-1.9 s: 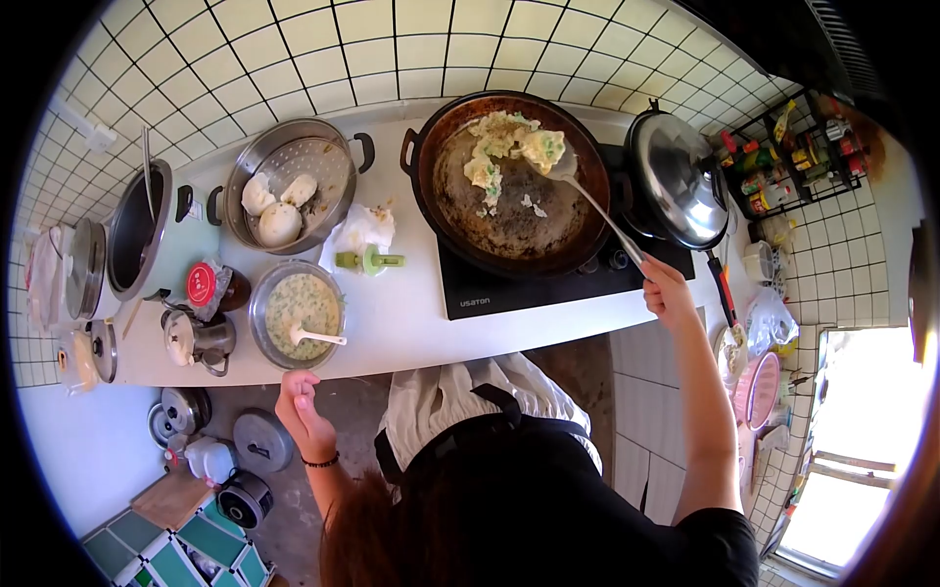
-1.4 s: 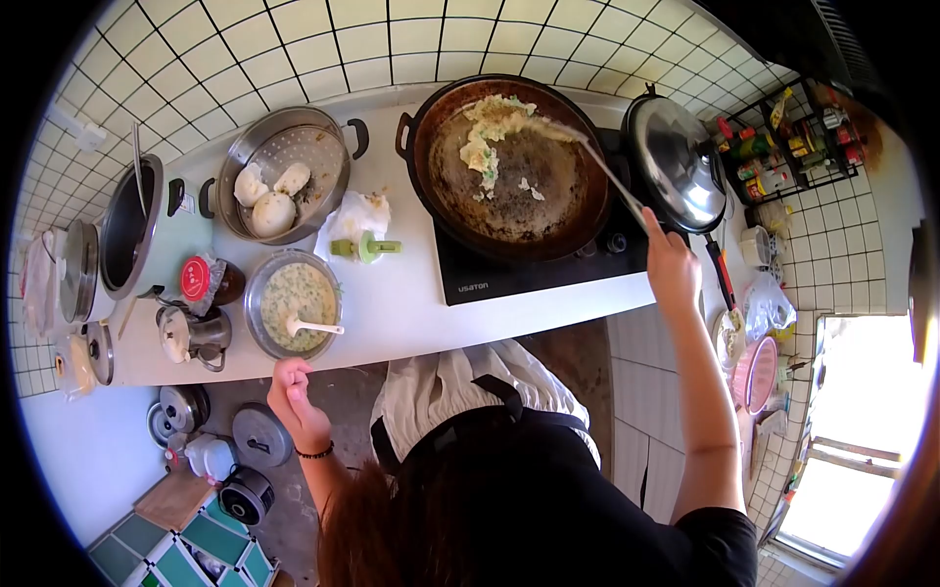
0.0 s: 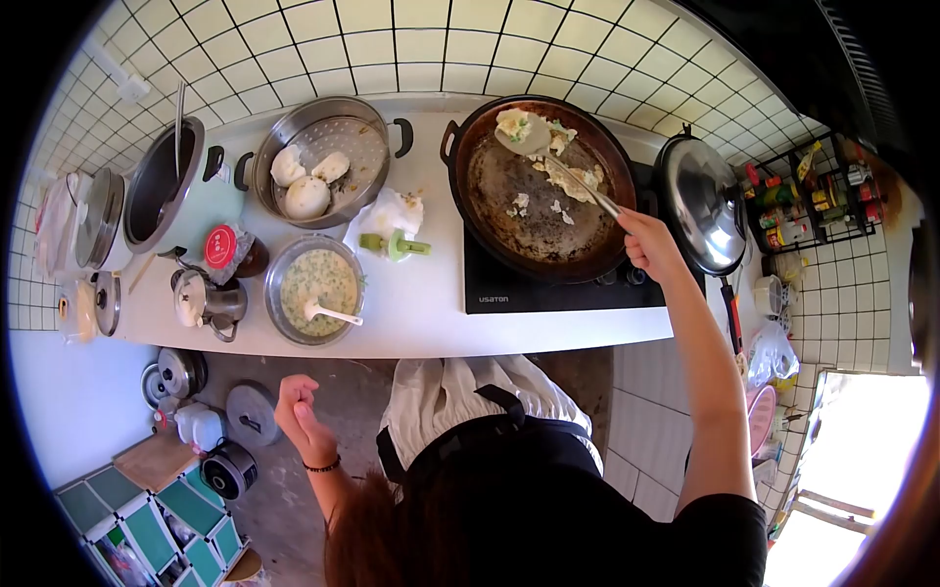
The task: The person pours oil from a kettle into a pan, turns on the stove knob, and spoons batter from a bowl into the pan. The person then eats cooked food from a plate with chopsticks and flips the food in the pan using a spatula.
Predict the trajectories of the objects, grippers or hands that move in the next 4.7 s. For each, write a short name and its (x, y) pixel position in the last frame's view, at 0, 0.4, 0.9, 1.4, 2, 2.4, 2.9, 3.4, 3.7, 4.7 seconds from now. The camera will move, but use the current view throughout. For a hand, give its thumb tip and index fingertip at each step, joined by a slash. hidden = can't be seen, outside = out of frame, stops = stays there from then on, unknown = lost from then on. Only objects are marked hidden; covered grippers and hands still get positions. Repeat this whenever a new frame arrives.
metal spatula: (560, 167) (578, 144) (579, 151) (569, 153) (599, 151) (600, 174) (590, 165) (577, 183) (626, 224) (626, 163)
right hand: (623, 217)/(615, 208) (634, 231)/(630, 199) (633, 222)/(625, 190) (623, 219)/(603, 179) (650, 221)/(642, 188) (655, 240)/(644, 206) (647, 239)/(630, 198) (646, 260)/(628, 219) (676, 305)/(669, 273) (668, 231)/(661, 199)

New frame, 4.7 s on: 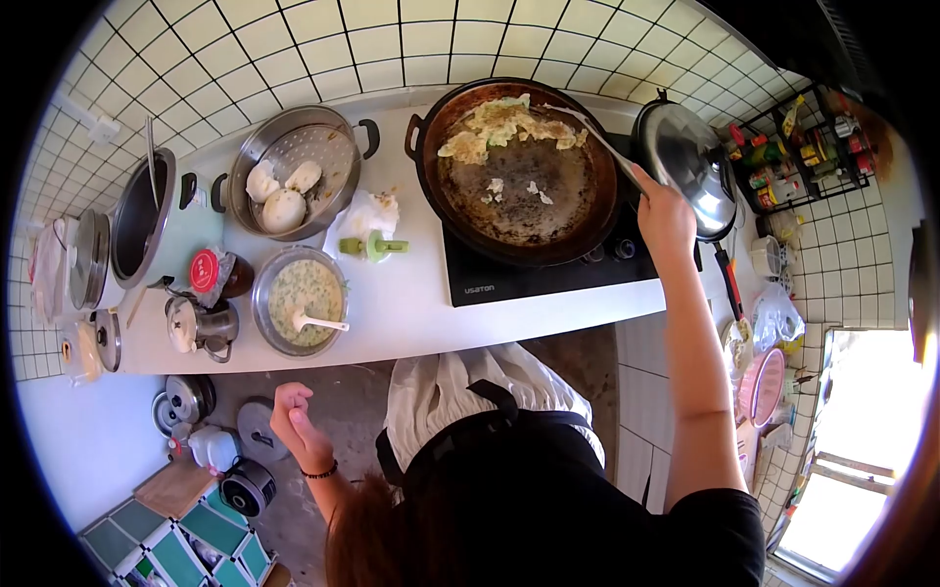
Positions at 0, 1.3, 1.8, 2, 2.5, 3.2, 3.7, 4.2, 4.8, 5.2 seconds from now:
metal spatula: (595, 134) (554, 123) (569, 215) (551, 227) (584, 220) (580, 134) (534, 126) (542, 141) (539, 190) (553, 195)
scallion pancake pieces: (508, 125) (497, 132) (485, 141) (487, 141) (481, 144) (498, 137) (494, 137) (478, 139) (485, 131) (487, 137)
right hand: (647, 200)/(636, 167) (615, 178)/(595, 147) (666, 291)/(641, 258) (648, 302)/(617, 269) (673, 294)/(652, 261) (645, 197)/(624, 164) (612, 180)/(582, 149) (619, 202)/(614, 181) (618, 236)/(609, 224) (625, 248)/(614, 239)

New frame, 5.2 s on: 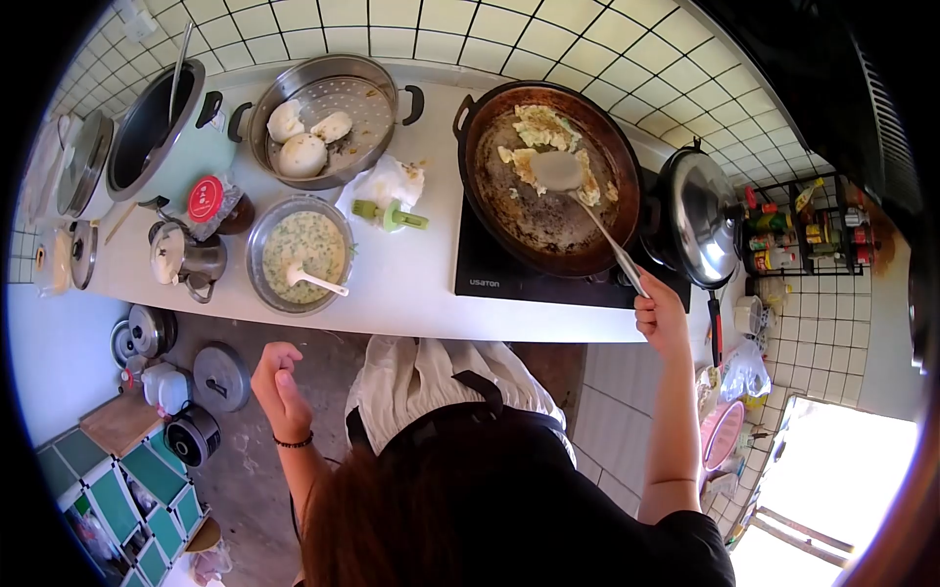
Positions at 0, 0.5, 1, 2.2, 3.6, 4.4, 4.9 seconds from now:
metal spatula: (589, 211) (592, 215) (589, 169) (591, 163) (627, 257) (625, 401) (636, 477)
left hand: (282, 367)/(296, 359) (284, 364)/(298, 356) (280, 372)/(294, 362) (265, 375)/(281, 365) (438, 524)/(437, 526) outside outside
right hand: (644, 278)/(634, 267) (638, 282)/(633, 269) (635, 212)/(637, 221) (642, 214)/(633, 212) (638, 331)/(620, 322) (582, 464)/(572, 453) (589, 509)/(576, 510)

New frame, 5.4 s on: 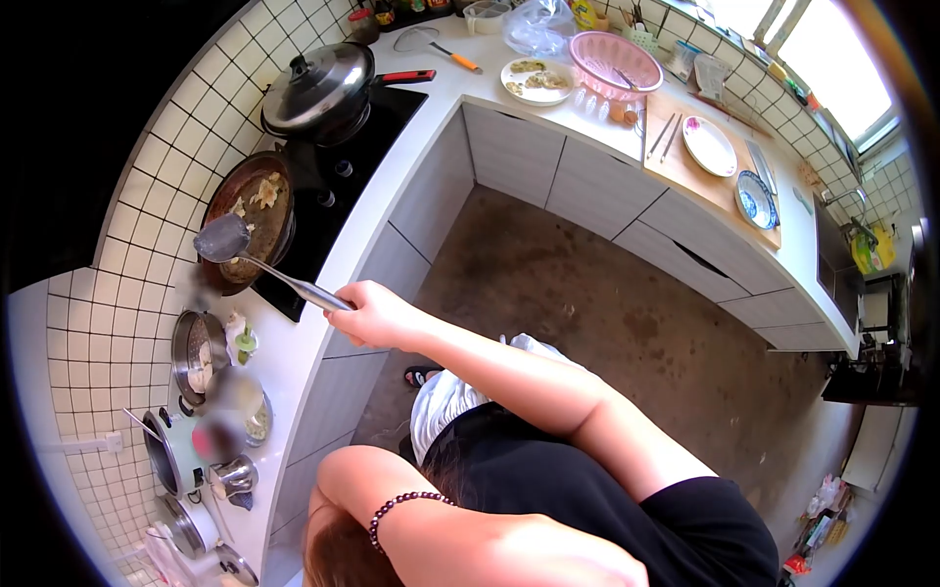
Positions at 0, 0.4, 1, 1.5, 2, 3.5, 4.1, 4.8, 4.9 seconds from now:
metal spatula: (270, 270) (280, 254) (235, 280) (239, 233) (242, 216) (219, 186) (239, 165) (216, 209) (216, 213)
scallion pancake pieces: (257, 198) (257, 198) (257, 198) (257, 198) (257, 198) (223, 230) (207, 236) (199, 251) (196, 254)
left hand: outside outside (346, 530)/(340, 521) (114, 484)/(116, 490) (170, 394)/(167, 391) (282, 417)/(284, 414) (273, 411)/(276, 408) (284, 419)/(286, 416) (282, 422)/(285, 418)
right hand: (332, 315)/(338, 326) (344, 304)/(349, 314) (298, 306)/(304, 309) (273, 228)/(283, 233) (262, 188)/(268, 187) (248, 166)/(236, 163) (252, 135)/(262, 134) (235, 182)/(241, 181) (236, 183)/(240, 181)

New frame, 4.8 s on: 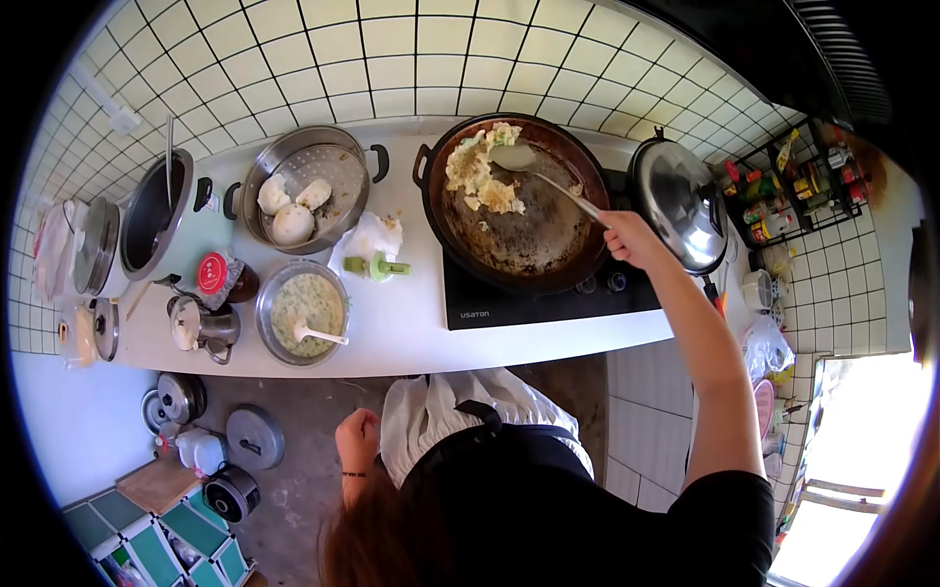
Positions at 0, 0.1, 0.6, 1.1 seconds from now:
scallion pancake pieces: (479, 169) (476, 171) (475, 172) (467, 184)

